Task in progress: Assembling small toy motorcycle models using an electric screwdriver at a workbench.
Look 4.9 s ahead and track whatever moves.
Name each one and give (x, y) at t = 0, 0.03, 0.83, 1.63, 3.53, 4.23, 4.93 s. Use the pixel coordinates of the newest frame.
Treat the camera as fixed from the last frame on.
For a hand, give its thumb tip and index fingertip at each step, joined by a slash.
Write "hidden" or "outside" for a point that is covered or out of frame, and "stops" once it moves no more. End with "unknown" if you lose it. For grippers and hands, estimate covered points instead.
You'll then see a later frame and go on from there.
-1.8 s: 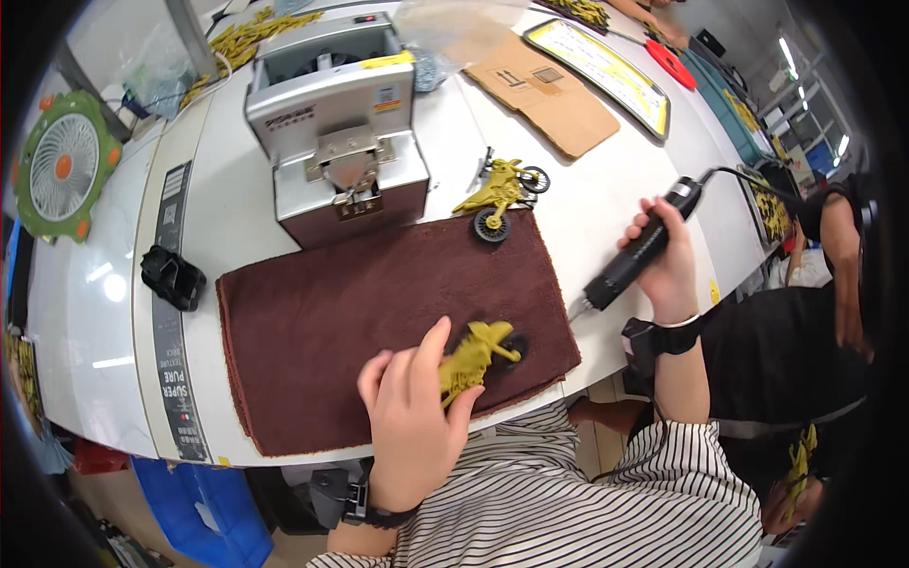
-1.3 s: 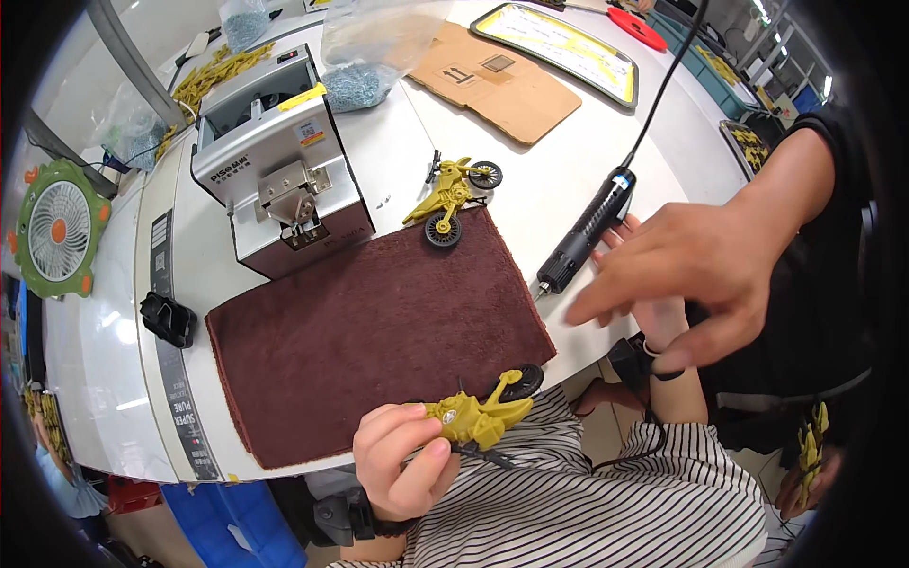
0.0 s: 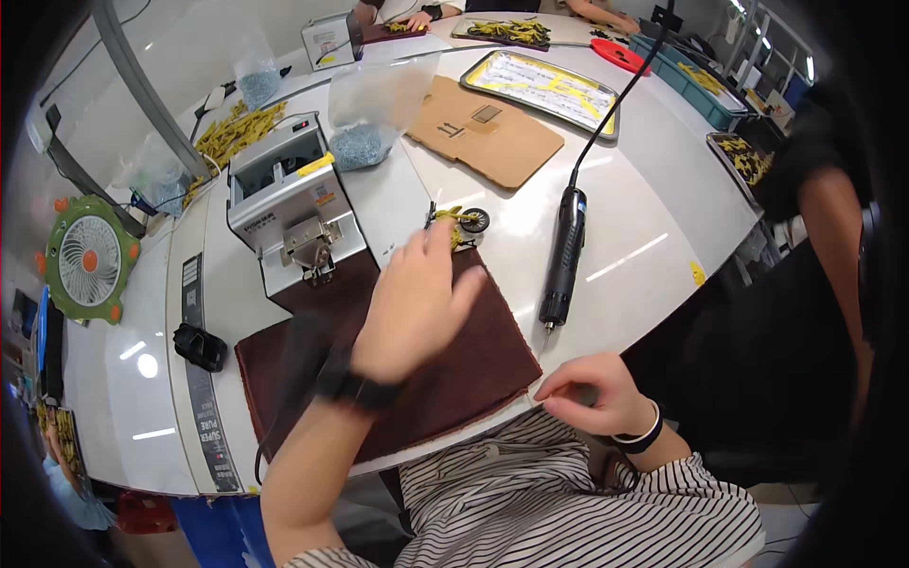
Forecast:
yellow toy motorcycle: (454, 227) (451, 229) (501, 431) (515, 446) (549, 422) (463, 451) (420, 385)
left hand: (467, 287)/(451, 238) (460, 276)/(444, 232) (475, 432)/(483, 429) (495, 461)/(497, 429) (514, 491)/(510, 430) (460, 448)/(430, 435) (420, 397)/(396, 361)
right hand: (548, 417)/(545, 385) (551, 417)/(548, 386) (524, 377)/(526, 342) (520, 375)/(525, 340) (523, 452)/(507, 411) (487, 365)/(503, 320) (569, 233)/(589, 192)

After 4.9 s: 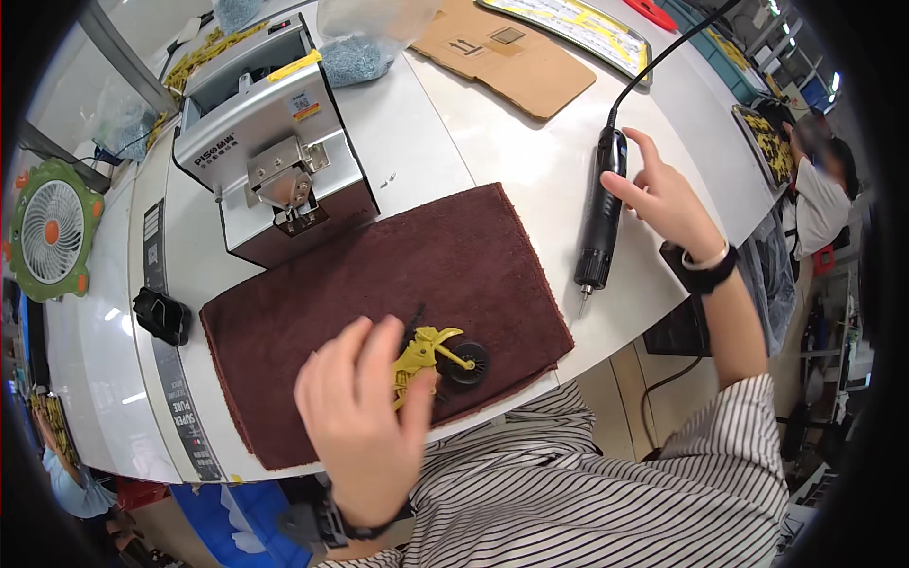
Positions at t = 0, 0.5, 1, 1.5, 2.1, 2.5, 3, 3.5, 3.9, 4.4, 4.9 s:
black electric screwdriver: (602, 210) (609, 182) (503, 339) (507, 335) (478, 355) (400, 314) (462, 360) (421, 380) (437, 369) (461, 366) (494, 355)
yellow toy motorcycle: (425, 358) (431, 366) (443, 365) (446, 363) (461, 360) (468, 357) (473, 356) (459, 359) (471, 353) (471, 353) (444, 366)
left hand: (427, 377)/(397, 333) (507, 410)/(469, 357) (507, 413)/(466, 384) (508, 415)/(475, 376) (510, 414)/(481, 368) (515, 417)/(488, 367) (517, 417)/(486, 377) (502, 406)/(476, 366) (511, 419)/(479, 375) (512, 416)/(483, 370) (497, 423)/(472, 364)
right hand: (609, 179)/(628, 137) (631, 143)/(574, 132) (515, 267)/(464, 174) (437, 440)/(429, 381) (464, 440)/(435, 375) (394, 396)/(348, 292) (431, 493)/(366, 443) (351, 447)/(381, 392) (387, 425)/(413, 359) (455, 504)/(345, 425) (673, 541)/outside

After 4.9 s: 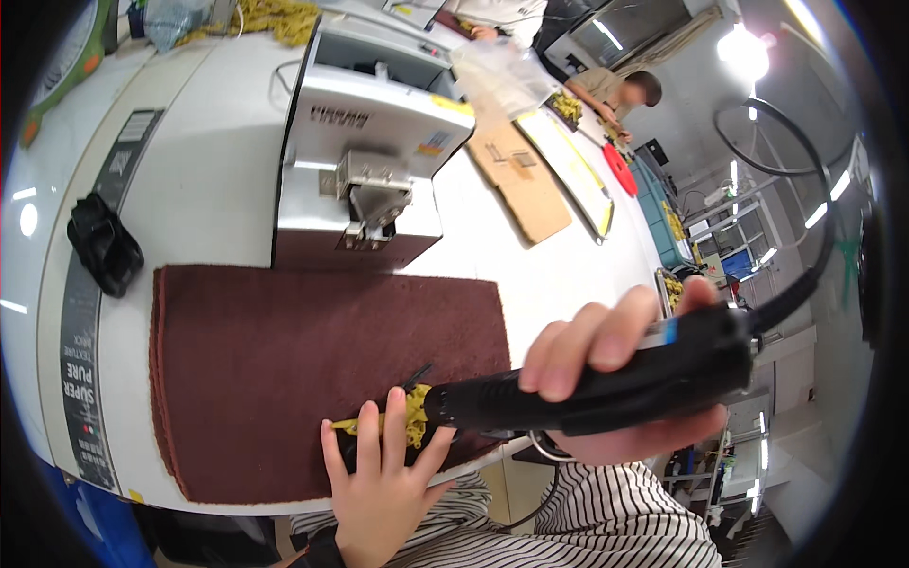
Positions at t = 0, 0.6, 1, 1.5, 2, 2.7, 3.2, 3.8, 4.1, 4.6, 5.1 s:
black electric screwdriver: (596, 388) (594, 366) (485, 342) (448, 363) (563, 358) (517, 430) (571, 373) (553, 313) (522, 293) stops
yellow toy motorcycle: (406, 420) (391, 415) (332, 414) (339, 418) (345, 422) (408, 412) (410, 413) (409, 417) (411, 442) (480, 468) (481, 472)
left hand: (442, 481)/(445, 422) (441, 474)/(439, 412) (436, 470)/(405, 416) (429, 473)/(402, 414) (436, 471)/(414, 419) (446, 478)/(436, 435) (450, 486)/(457, 419) (410, 438)/(379, 387) (400, 463)/(387, 428) (457, 485)/(466, 455) (485, 488)/(475, 479)
right hand: (717, 437)/(713, 250) (648, 410)/(531, 268) (433, 418)/(593, 322) (468, 443)/(610, 314) (477, 400)/(560, 278) (585, 439)/(658, 319) (646, 369)/(678, 268) (586, 279)/(574, 269) (586, 335)/(580, 309) (508, 487)/(513, 453) (479, 504)/(486, 459)

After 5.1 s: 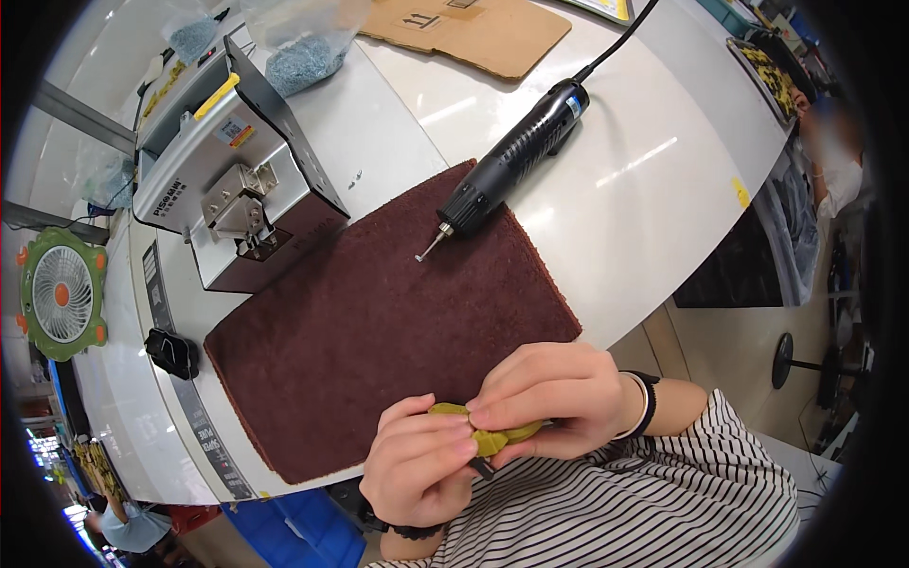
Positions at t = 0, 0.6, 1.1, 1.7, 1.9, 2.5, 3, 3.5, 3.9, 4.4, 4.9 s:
yellow toy motorcycle: (483, 430) (477, 441) (464, 442) (481, 434) (478, 432) (472, 423) (490, 433) (493, 443) (492, 449) (469, 437) (413, 402)
left hand: (488, 450)/(468, 442) (512, 493)/(441, 462) (511, 521)/(436, 497) (493, 454)/(451, 465) (494, 456)/(449, 466) (470, 462)/(463, 482) (514, 484)/(455, 442) (529, 498)/(463, 444) (497, 464)/(484, 442) (483, 468)/(440, 426) (450, 431)/(375, 386)
right hand: (496, 463)/(476, 418) (508, 457)/(497, 432) (505, 455)/(503, 438) (519, 436)/(511, 411) (516, 438)/(507, 413) (517, 433)/(511, 420) (520, 439)/(518, 418) (519, 443)/(518, 432) (511, 469)/(497, 431) (487, 447)/(462, 410) (456, 393)/(444, 369)

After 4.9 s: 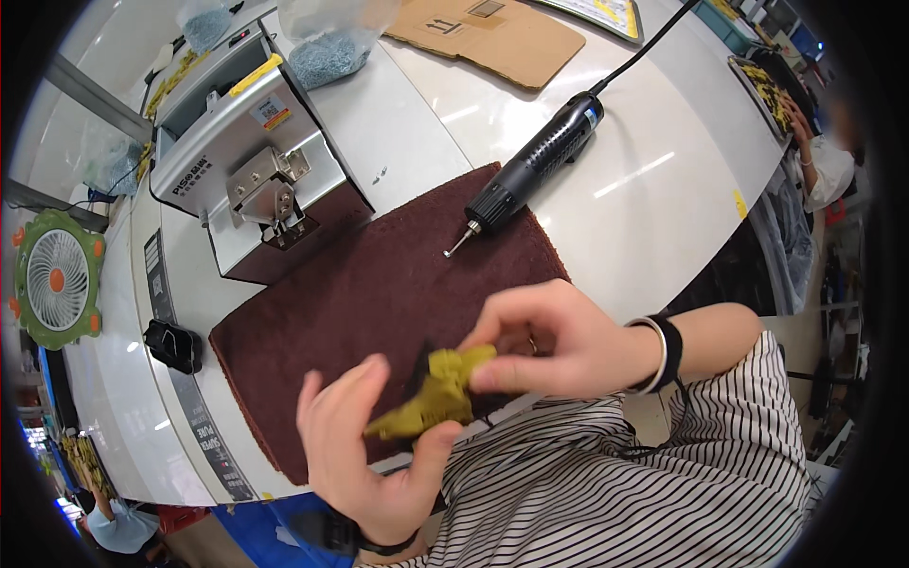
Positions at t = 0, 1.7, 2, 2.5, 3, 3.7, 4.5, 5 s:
black electric screwdriver: (534, 162) (630, 151) (747, 227) (732, 305) (739, 323) (726, 329) (425, 373) (368, 428)
yellow toy motorcycle: (433, 398) (435, 357) (435, 357) (435, 357) (435, 357) (435, 357) (460, 342) (464, 341)
left hand: (477, 423)/(402, 379) (519, 372)/(518, 362) (502, 486)/(472, 474) (523, 429)/(512, 419) (543, 429)/(531, 422) (545, 434)/(516, 428) (556, 390)/(499, 346) (554, 388)/(500, 333)
right hand: (482, 385)/(468, 363) (601, 84)/(555, 111) (772, 179)/(744, 135) (824, 254)/(785, 155) (833, 295)/(795, 183) (829, 292)/(781, 172) (577, 361)/(435, 59) (387, 445)/(408, 298)

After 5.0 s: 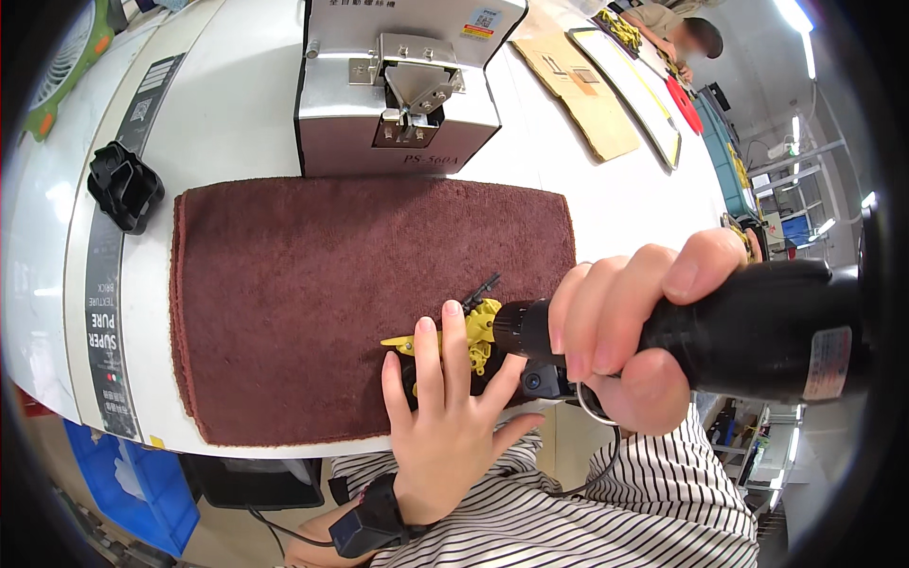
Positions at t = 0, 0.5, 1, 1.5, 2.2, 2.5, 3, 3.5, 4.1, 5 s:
black electric screwdriver: (682, 329) (688, 271) (646, 231) (694, 225) (711, 229) (682, 243) (679, 209) (708, 215) (784, 266) (613, 233)
yellow toy motorcycle: (466, 338) (455, 333) (439, 341) (431, 346) (432, 348) (432, 349) (434, 343) (438, 343) (460, 337) (263, 477)
left hand: (535, 409)/(511, 340) (530, 412)/(505, 339) (511, 409)/(487, 350) (510, 399)/(501, 337) unknown
right hand: (652, 363)/(678, 246) (651, 280)/(655, 133) (669, 192)/(646, 165) (608, 254)/(642, 161) (623, 335)/(610, 178) (562, 329)/(596, 234) (578, 286)/(593, 200) (619, 287)/(637, 196) (781, 289)/(760, 180) (638, 203)/(622, 181)

